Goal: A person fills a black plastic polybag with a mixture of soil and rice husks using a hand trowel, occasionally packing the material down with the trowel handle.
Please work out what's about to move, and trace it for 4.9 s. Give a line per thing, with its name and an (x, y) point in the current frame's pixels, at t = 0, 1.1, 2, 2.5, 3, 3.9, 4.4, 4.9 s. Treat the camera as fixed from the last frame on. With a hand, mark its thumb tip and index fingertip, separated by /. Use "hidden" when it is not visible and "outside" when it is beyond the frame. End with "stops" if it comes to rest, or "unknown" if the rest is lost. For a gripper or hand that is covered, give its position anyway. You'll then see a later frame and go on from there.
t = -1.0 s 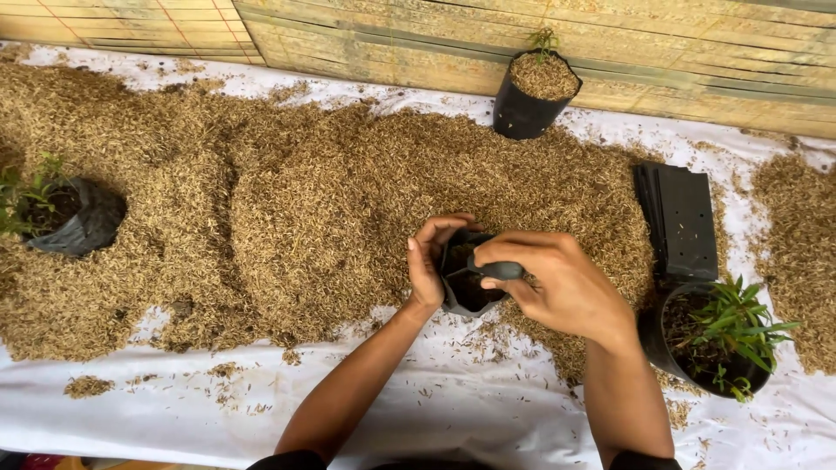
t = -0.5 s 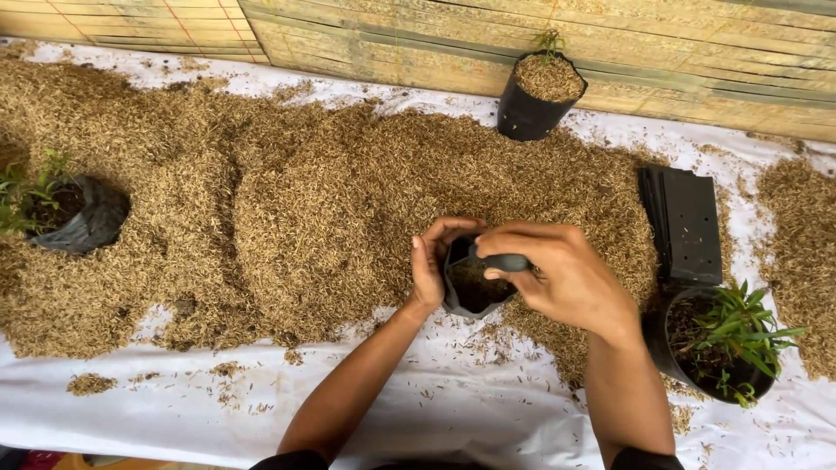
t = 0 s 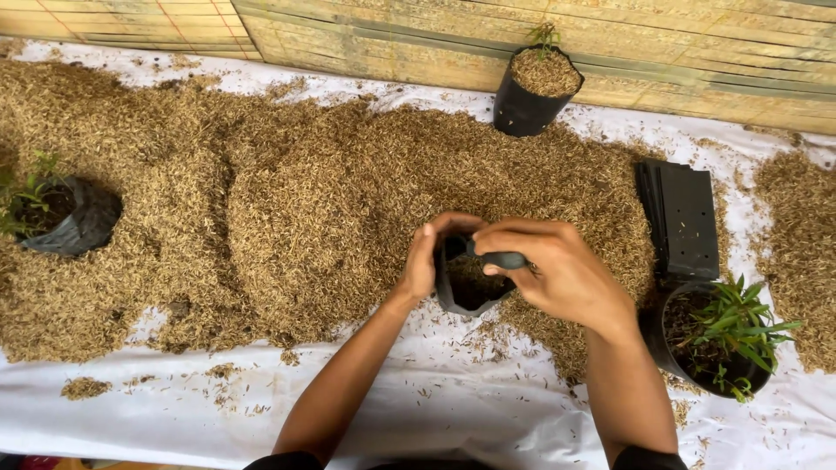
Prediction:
dark hand trowel: (483, 260) (508, 265) (541, 205) (530, 208) (541, 216) (567, 286) (562, 264) (520, 271)
left hand: (431, 219)/(485, 219) (479, 235)/(486, 237) (445, 231)/(432, 192) (442, 216)/(433, 195) (441, 190)/(441, 199) (459, 208)/(507, 231) (452, 210)/(503, 230) (440, 202)/(508, 224)
right hand: (505, 260)/(474, 254) (536, 265)/(503, 260) (574, 224)/(563, 216) (551, 218)/(543, 208) (558, 225)/(560, 215) (592, 304)/(599, 285) (589, 277)/(593, 263) (540, 277)/(520, 263)

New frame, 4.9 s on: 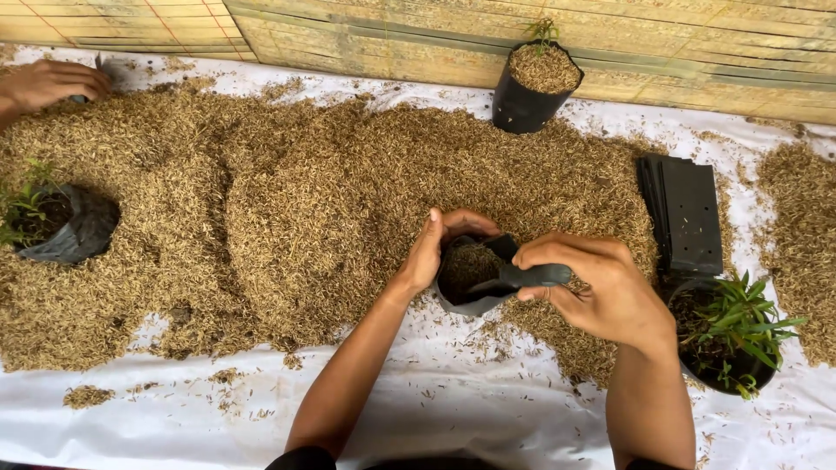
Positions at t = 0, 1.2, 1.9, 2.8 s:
dark hand trowel: (517, 277) (497, 269) (516, 258) (585, 208)
left hand: (434, 207)/(504, 227) (432, 200)/(506, 222) (442, 201)/(516, 227) (430, 191)/(432, 197)
right hand: (538, 282)/(517, 269) (517, 271)/(487, 265) (535, 261)/(509, 252) (594, 214)/(625, 196)

